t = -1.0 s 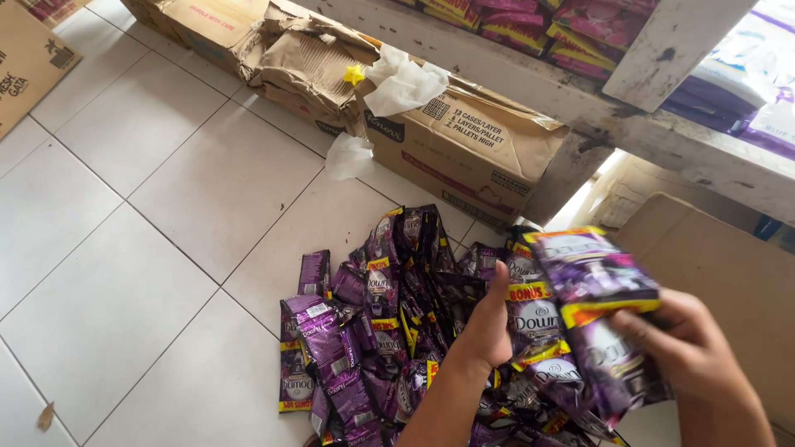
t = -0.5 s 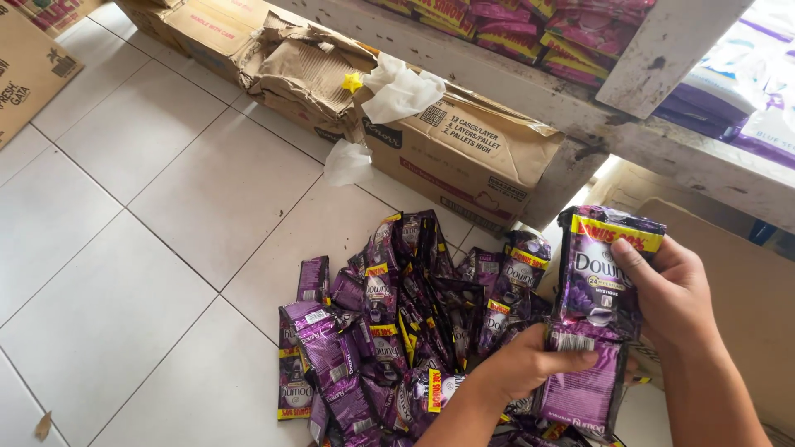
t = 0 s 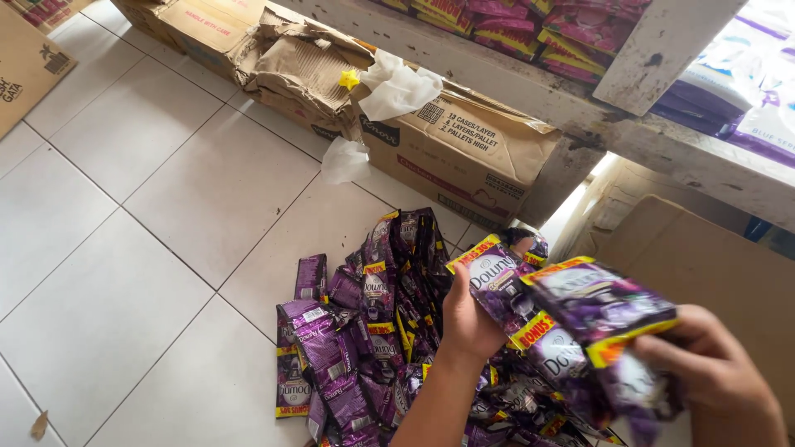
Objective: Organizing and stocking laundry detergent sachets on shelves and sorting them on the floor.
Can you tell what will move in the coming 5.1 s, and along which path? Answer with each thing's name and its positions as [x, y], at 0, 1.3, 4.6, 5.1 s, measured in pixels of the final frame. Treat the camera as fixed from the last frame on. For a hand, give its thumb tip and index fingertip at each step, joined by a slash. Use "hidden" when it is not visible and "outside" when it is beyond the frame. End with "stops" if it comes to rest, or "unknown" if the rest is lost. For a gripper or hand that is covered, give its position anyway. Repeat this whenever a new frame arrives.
strip of purple Downy sachets: [578, 325] [561, 343] [567, 355] [635, 351]
left hand: [452, 264]/[512, 240] [520, 275]/[525, 274] [439, 241]/[458, 233] [516, 262]/[537, 257]
right hand: [648, 335]/[633, 320] [559, 344]/[564, 328] unknown

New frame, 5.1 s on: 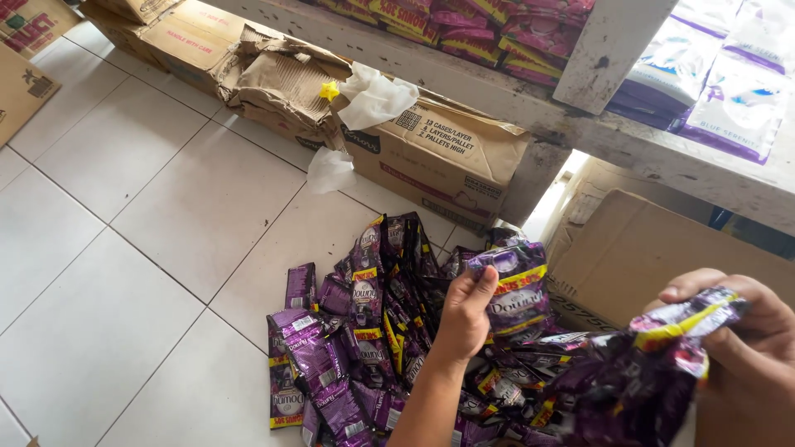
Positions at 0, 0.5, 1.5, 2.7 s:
strip of purple Downy sachets: [602, 354] [598, 364] [608, 358] [579, 291]
left hand: [489, 271]/[510, 265] [473, 254]/[481, 245] [505, 248]/[517, 233] [599, 318]/[568, 277]
right hand: [715, 328]/[706, 304] outside/[785, 350] [757, 381]/[742, 359] [617, 282]/[621, 278]

